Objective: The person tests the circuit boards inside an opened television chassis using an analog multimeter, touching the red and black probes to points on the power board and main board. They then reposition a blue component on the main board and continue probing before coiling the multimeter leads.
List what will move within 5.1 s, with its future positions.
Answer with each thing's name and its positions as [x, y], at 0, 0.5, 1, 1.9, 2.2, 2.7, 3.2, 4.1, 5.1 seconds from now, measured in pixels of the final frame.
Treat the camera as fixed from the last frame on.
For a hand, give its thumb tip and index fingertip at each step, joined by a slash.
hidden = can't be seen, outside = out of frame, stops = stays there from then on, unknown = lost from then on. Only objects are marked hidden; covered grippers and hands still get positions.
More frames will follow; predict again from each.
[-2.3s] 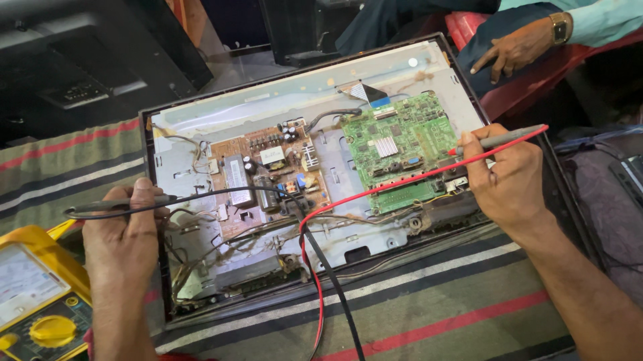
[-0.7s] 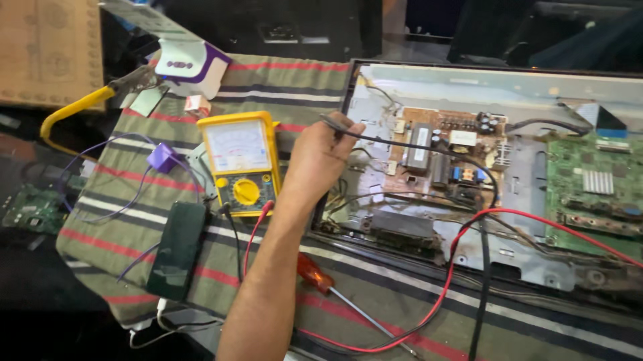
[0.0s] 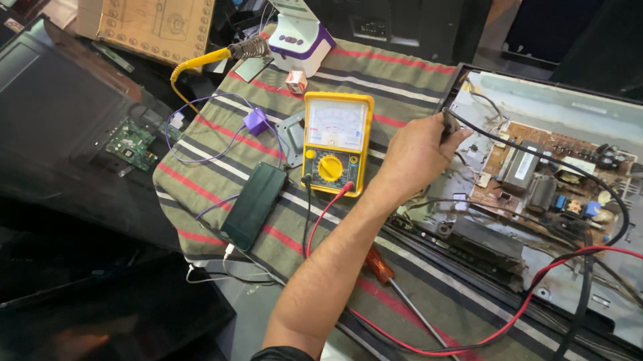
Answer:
grey multimeter probe with black tip and lead: [448, 122] [431, 129] [440, 131] [439, 132] [440, 130] [441, 130] [442, 129] [442, 126] [449, 135]
left hand: [469, 132]/[449, 137] [450, 142]/[443, 142] [452, 140]/[441, 140] [451, 140]/[438, 139] [453, 140]/[441, 139] [454, 140]/[442, 139] [456, 139]/[444, 140] [458, 134]/[448, 133] [418, 142]/[442, 125]

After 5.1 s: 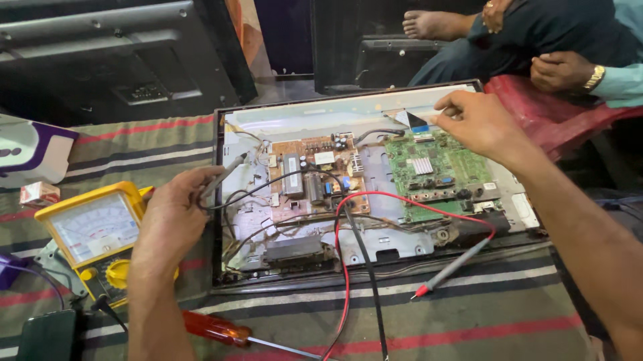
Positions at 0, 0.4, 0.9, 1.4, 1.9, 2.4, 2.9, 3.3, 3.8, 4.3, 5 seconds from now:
grey multimeter probe with black tip and lead: [221, 178] [233, 182] stops
flat ribbon cable with blue end: [414, 121] [414, 121] [417, 112] [414, 117] [413, 98] [412, 104] [415, 108] stops
left hand: [206, 194]/[218, 169] [198, 185]/[207, 167] [264, 151]/[264, 135] [395, 133]/[396, 100] [405, 110]/[402, 106] [403, 109]/[399, 112] [407, 116]/[403, 119] [409, 115]/[406, 120] [411, 114]/[407, 119] [411, 105]/[408, 110] [403, 117]/[408, 113]
right hand: [435, 120]/[439, 109] [421, 123]/[422, 112] [419, 103]/[414, 100] [415, 112]/[402, 108] [418, 109]/[403, 105] [417, 109]/[411, 117] [418, 109]/[415, 109] [419, 110]/[415, 110] [420, 109]/[416, 109] [420, 110]/[416, 112] [424, 107]/[420, 116]

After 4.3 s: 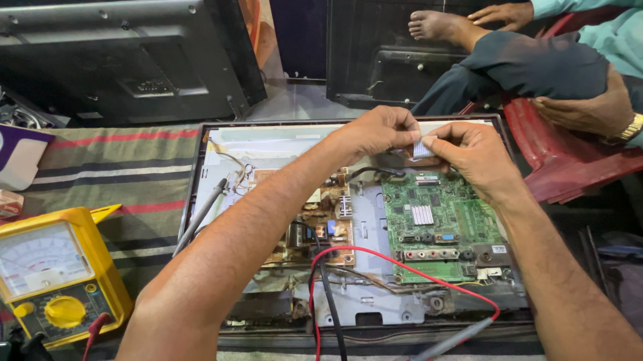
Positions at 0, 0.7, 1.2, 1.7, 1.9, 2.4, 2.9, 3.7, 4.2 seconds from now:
flat ribbon cable with blue end: [422, 145] [424, 148] [423, 150] [424, 150] [424, 151] [419, 155] [413, 156] stops
left hand: [420, 134]/[416, 138] [409, 147]/[416, 143] [418, 142]/[417, 145] [416, 131]/[417, 143] [415, 131]/[416, 144] [405, 126]/[402, 127] outside [377, 184]/[364, 180] [405, 160]/[401, 152]
right hand: [429, 142]/[424, 143] [433, 139]/[428, 147] [432, 141]/[427, 149] [432, 140]/[428, 149] [432, 140]/[431, 151] [429, 141]/[424, 152] [419, 156]/[408, 140] [423, 179]/[425, 166] [426, 177]/[418, 169]

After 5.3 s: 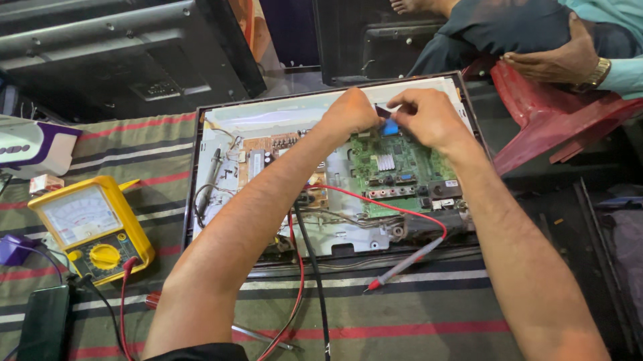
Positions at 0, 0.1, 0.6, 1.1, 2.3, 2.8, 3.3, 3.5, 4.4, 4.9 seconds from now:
left hand: [383, 124]/[366, 120] [384, 123]/[368, 121] [387, 120]/[374, 121] [383, 120]/[377, 123] [382, 128]/[380, 125] [383, 129]/[379, 127] [383, 126]/[375, 127] stops
right hand: [394, 117]/[391, 105] [395, 111]/[392, 103] [399, 113]/[401, 106] [398, 137]/[399, 126] [397, 117]/[397, 112] [396, 120]/[396, 112] [397, 116]/[398, 115] [397, 115]/[399, 114] [395, 117]/[402, 118] [393, 119]/[402, 120]

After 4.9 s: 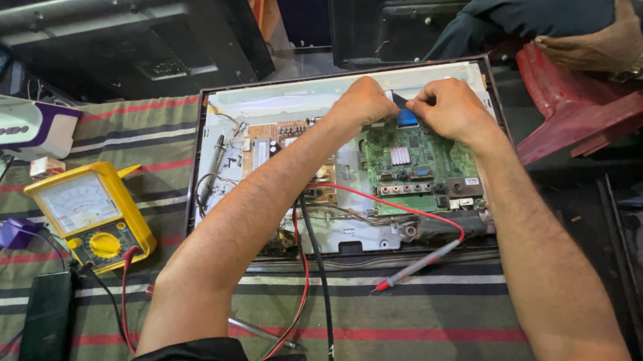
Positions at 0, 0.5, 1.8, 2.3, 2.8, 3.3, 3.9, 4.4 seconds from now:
left hand: [396, 114]/[385, 115] [404, 119]/[386, 116] [401, 133]/[386, 116] [288, 98]/[282, 84] [117, 159]/[123, 164] [128, 160]/[131, 166] [112, 166]/[119, 167] [97, 173]/[112, 183]
right hand: [409, 106]/[419, 107] [410, 108]/[418, 108] [409, 107]/[417, 106] [411, 107]/[417, 108] [419, 111]/[420, 108] [435, 127]/[459, 89] [470, 140]/[480, 113] [495, 111]/[492, 126]

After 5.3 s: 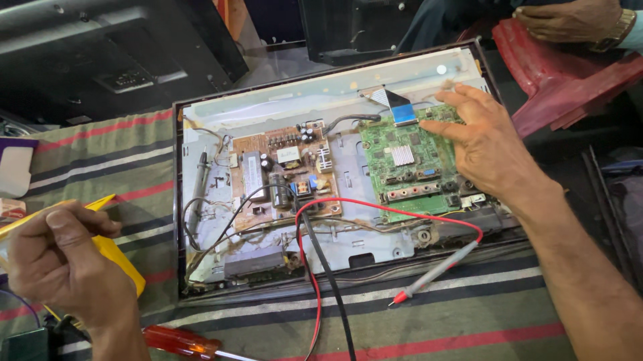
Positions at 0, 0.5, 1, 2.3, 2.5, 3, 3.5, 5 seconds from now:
left hand: [61, 220]/[83, 225] [58, 218]/[81, 223] [55, 224]/[78, 227] [53, 219]/[72, 227] [51, 215]/[77, 220] [67, 203]/[85, 204] [196, 186]/[189, 176] [298, 229]/[299, 211]
right hand: [459, 135]/[425, 124] [460, 131]/[434, 124] [448, 122]/[451, 115] [453, 117]/[458, 114] [453, 115]/[460, 114] [436, 122]/[443, 120] [350, 195]/[348, 181] [324, 198]/[313, 183]

